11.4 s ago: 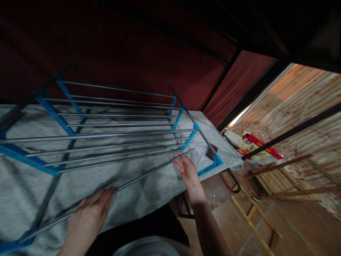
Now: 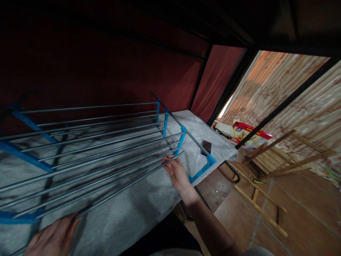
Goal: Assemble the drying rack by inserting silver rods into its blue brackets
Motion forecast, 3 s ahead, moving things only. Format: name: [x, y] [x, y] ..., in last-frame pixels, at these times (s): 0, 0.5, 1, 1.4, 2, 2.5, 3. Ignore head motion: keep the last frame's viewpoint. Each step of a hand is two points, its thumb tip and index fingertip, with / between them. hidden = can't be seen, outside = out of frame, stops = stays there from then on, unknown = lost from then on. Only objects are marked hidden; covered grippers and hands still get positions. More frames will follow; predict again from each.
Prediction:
silver metal rod: [117, 193] [155, 164] [113, 183] [128, 194] [128, 195] [129, 195] [132, 197]
right hand: [170, 160]/[171, 158] [162, 161]/[158, 155] [106, 192]/[93, 185] [116, 199]/[108, 201] [150, 184]/[146, 183] [167, 172]/[165, 167] [175, 170]/[173, 166]

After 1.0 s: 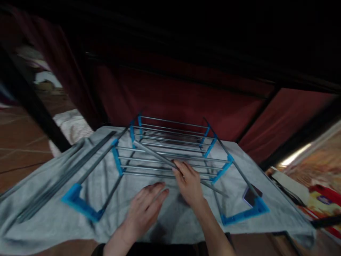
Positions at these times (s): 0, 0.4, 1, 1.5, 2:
silver metal rod: [178, 169] [174, 186] [167, 190] [166, 192] [167, 196]
left hand: [156, 201]/[168, 194] [156, 192]/[162, 183] [135, 194]/[139, 194] [142, 197]/[140, 197] [141, 198]/[140, 201]
right hand: [174, 172]/[170, 164] [165, 186]/[159, 184] [183, 193]/[180, 190] [200, 193]/[199, 187] [208, 196]/[206, 190]

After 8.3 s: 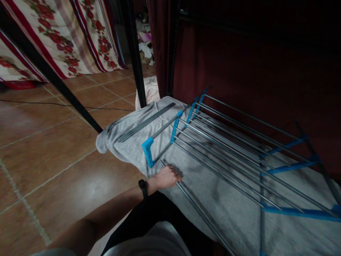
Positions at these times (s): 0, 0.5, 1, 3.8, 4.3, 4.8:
silver metal rod: [200, 210] [196, 202] [196, 190] [195, 177] [195, 174] [198, 175]
left hand: [179, 180]/[176, 180] [177, 168]/[175, 169] [175, 160]/[171, 161] [168, 175]/[175, 172] unknown

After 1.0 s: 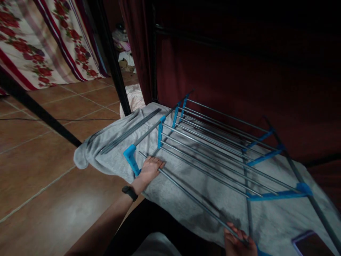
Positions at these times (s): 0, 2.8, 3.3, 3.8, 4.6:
silver metal rod: [186, 193] [185, 180] [184, 177] [188, 178] [197, 199]
left hand: [164, 165]/[161, 167] [159, 182]/[166, 178] unknown

